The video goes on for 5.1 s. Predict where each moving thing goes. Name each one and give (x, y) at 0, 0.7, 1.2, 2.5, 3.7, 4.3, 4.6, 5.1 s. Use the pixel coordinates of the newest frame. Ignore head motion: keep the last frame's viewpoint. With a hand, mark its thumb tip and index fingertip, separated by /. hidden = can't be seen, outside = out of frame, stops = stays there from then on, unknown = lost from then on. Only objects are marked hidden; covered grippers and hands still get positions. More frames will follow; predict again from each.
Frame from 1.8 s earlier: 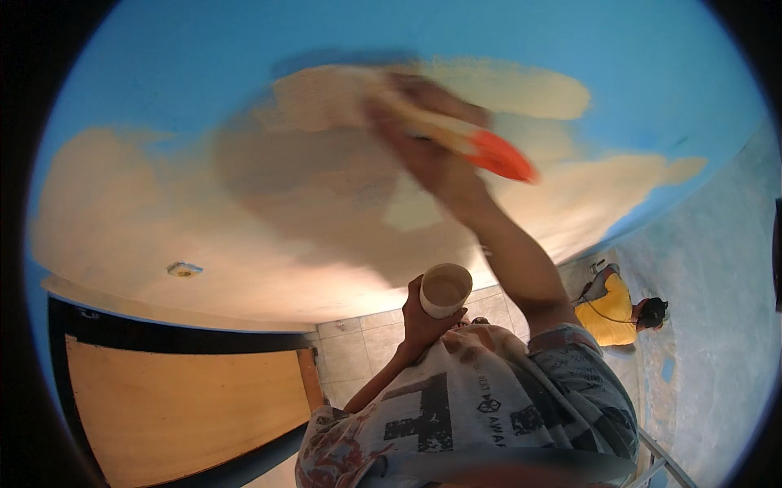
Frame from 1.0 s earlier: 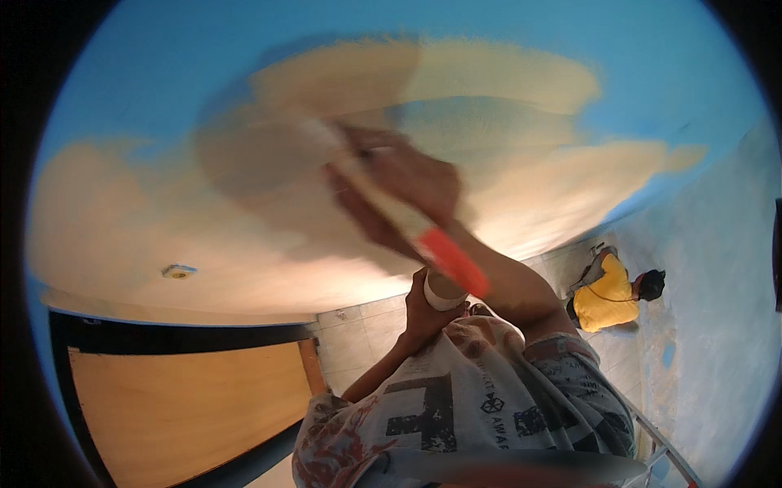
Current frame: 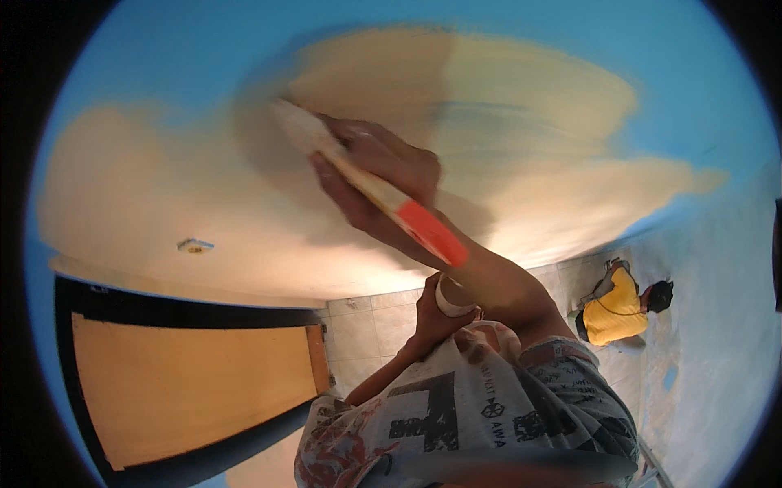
wooden paintbrush with red-tipped handle: (360, 181) (641, 164) (492, 148) (556, 175) (367, 178) (708, 176) (437, 202) (692, 169)
white plastic paint cup: (456, 296) (481, 274) (475, 272) (456, 267) (458, 275) (459, 275) (449, 277) (460, 275)
left hand: (478, 310)/(449, 272) (491, 298)/(469, 257) (489, 292)/(463, 254) (473, 286)/(443, 253) (474, 295)/(449, 261) (472, 295)/(445, 257) (469, 296)/(445, 259) (477, 295)/(453, 262)
right hand: (324, 162)/(332, 147) (631, 154)/(637, 150) (471, 136)/(476, 126) (543, 154)/(554, 145) (338, 143)/(357, 116) (697, 151)/(699, 151) (425, 135)/(428, 108) (689, 151)/(684, 157)

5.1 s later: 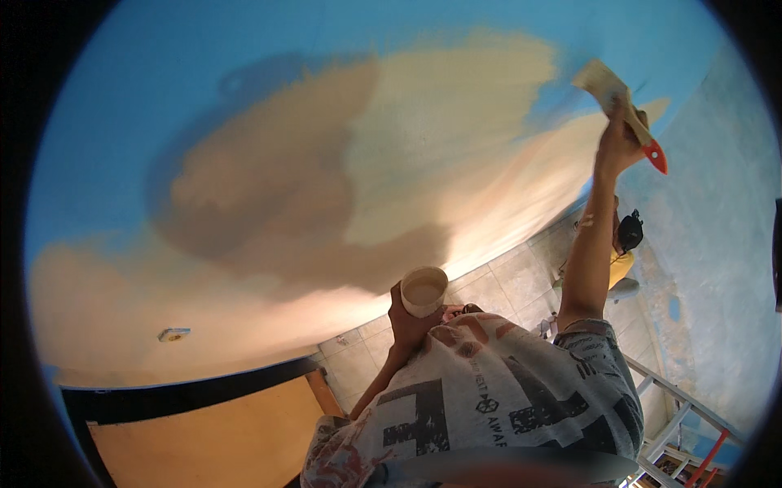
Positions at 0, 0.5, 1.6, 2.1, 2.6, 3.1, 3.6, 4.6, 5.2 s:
wooden paintbrush with red-tipped handle: (624, 112) (521, 146) (642, 106) (521, 134) (522, 195) (484, 222) (423, 269) (457, 230) (528, 243)
white plastic paint cup: (423, 292) (438, 283) (430, 273) (429, 268) (434, 275) (440, 271) (424, 282) (410, 277) (452, 265)
left hand: (446, 305)/(412, 281) (457, 299)/(426, 270) (451, 288)/(420, 261) (451, 284)/(421, 256) (461, 287)/(413, 256) (468, 284)/(409, 256) (450, 292)/(392, 266) (440, 289)/(381, 264) (475, 281)/(421, 249)
right hand: (616, 95)/(613, 103) (504, 127)/(513, 118) (632, 94)/(630, 95) (504, 124)/(514, 125) (514, 196)/(533, 190) (475, 243)/(475, 211) (420, 295)/(411, 269) (448, 246)/(454, 218) (513, 246)/(527, 236)

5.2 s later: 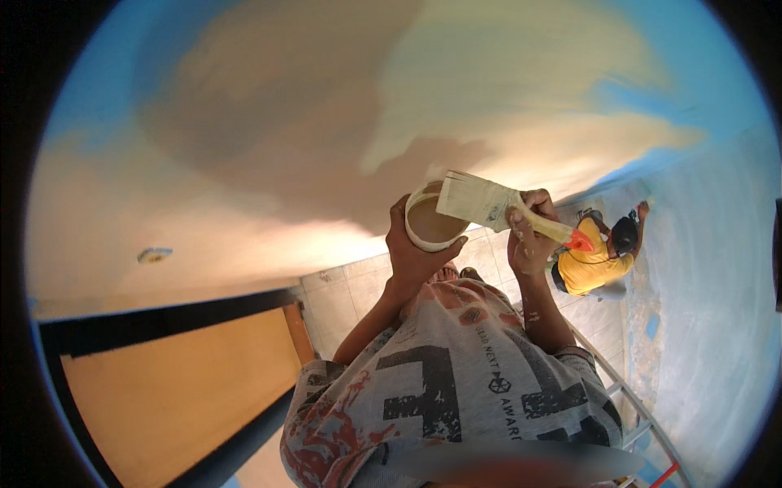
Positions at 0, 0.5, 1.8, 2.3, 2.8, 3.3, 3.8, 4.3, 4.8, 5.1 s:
wooden paintbrush with red-tipped handle: (516, 212) (518, 213) (477, 220) (487, 203) (461, 215) (486, 215) (621, 181) (560, 142) (658, 155) (564, 157)
white plastic paint cup: (436, 216) (432, 206) hidden (413, 210) (402, 207) (406, 207) (425, 214) (416, 216) (430, 226) (426, 229)
right hand: (500, 211)/(517, 206) (504, 216)/(513, 199) (468, 224)/(477, 209) (479, 208)/(484, 203) (450, 215)/(458, 208) (454, 225)/(460, 218) (615, 174)/(616, 167) (549, 122)/(556, 116) (651, 143)/(653, 142) (554, 144)/(568, 137)

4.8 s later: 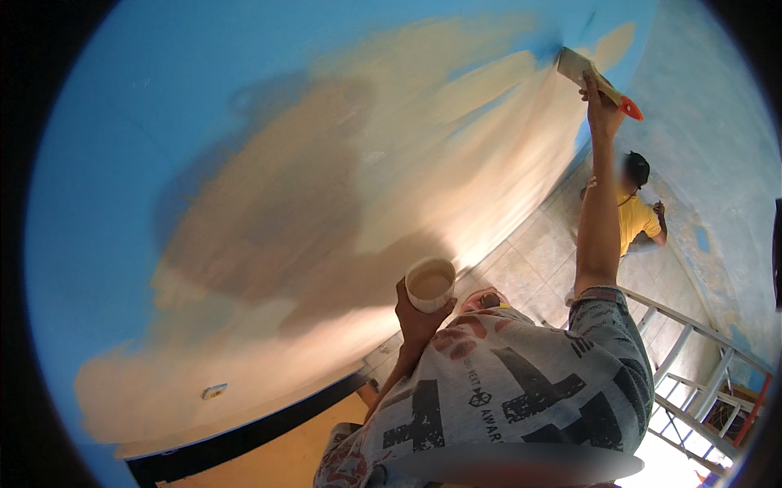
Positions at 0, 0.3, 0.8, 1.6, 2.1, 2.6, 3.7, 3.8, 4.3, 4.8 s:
wooden paintbrush with red-tipped handle: (596, 82) (502, 158) (570, 105) (505, 163) (575, 105) (458, 195) (592, 76) (551, 89) (610, 75) (500, 100)
white plastic paint cup: (430, 284) (428, 288) (420, 296) (414, 305) (401, 319) (404, 309) (411, 306) (414, 308) hidden hidden
left hand: (453, 298)/(416, 275) (456, 297)/(418, 275) (446, 304)/(409, 285) (441, 312)/(401, 296) (431, 320)/(390, 309) (432, 316)/(391, 301) (439, 314)/(400, 296) (442, 316)/(402, 298) unknown
right hand: (583, 75)/(584, 73) (486, 153)/(494, 136) (551, 104)/(557, 99) (489, 158)/(495, 152) (563, 102)/(561, 101) (460, 155)/(464, 145) (574, 70)/(581, 68) (529, 81)/(536, 73) (590, 65)/(597, 64) (478, 93)/(476, 85)

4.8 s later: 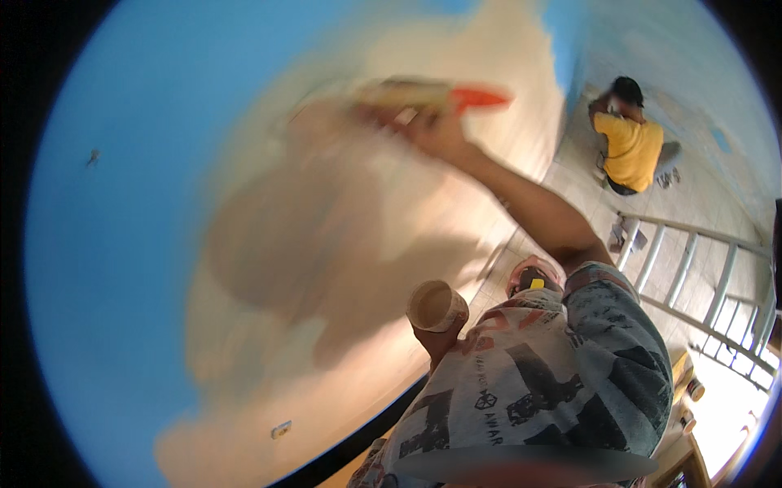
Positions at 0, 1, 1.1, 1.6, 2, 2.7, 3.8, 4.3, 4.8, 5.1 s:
wooden paintbrush with red-tipped handle: (409, 100) (552, 26) (582, 28) (426, 173) (562, 31) (546, 40) (447, 167) (517, 96) (467, 150) (461, 155)
right hand: (381, 106)/(379, 98) (514, 28)/(510, 27) (543, 11)/(544, 12) (416, 174)/(406, 162) (536, 22)/(536, 24) (527, 42)/(530, 38) (429, 168)/(431, 159) (494, 96)/(499, 89) (451, 155)/(453, 149) (446, 165)/(446, 158)

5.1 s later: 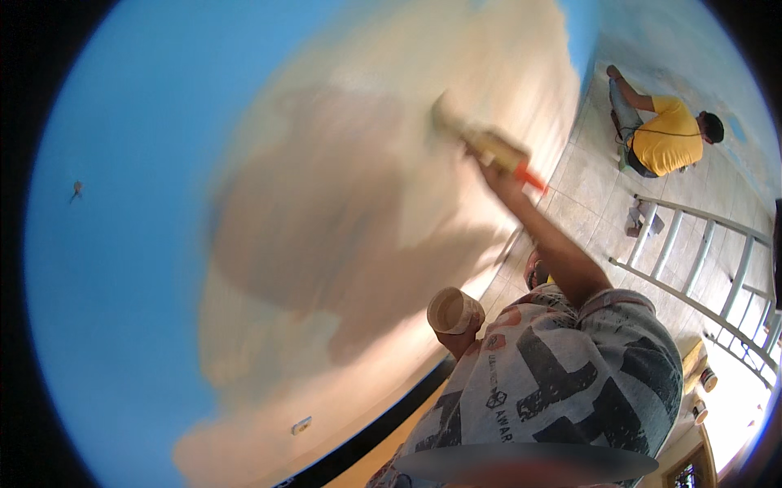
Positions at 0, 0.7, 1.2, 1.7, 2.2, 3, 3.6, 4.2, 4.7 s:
wooden paintbrush with red-tipped handle: (486, 143) (589, 120) (609, 216) (539, 197) (523, 219) (468, 254) (261, 402) (484, 33) (296, 429)
white plastic paint cup: hidden hidden hidden (477, 299) (468, 312) (469, 318) (471, 324) (481, 313) (476, 317)
right hand: (469, 154)/(470, 146) (584, 118)/(583, 118) (602, 210)/(603, 212) (534, 197)/(534, 196) (516, 221)/(518, 222) (460, 270)/(451, 241) (246, 401)/(243, 404) (442, 34)/(441, 18) (296, 430)/(290, 432)

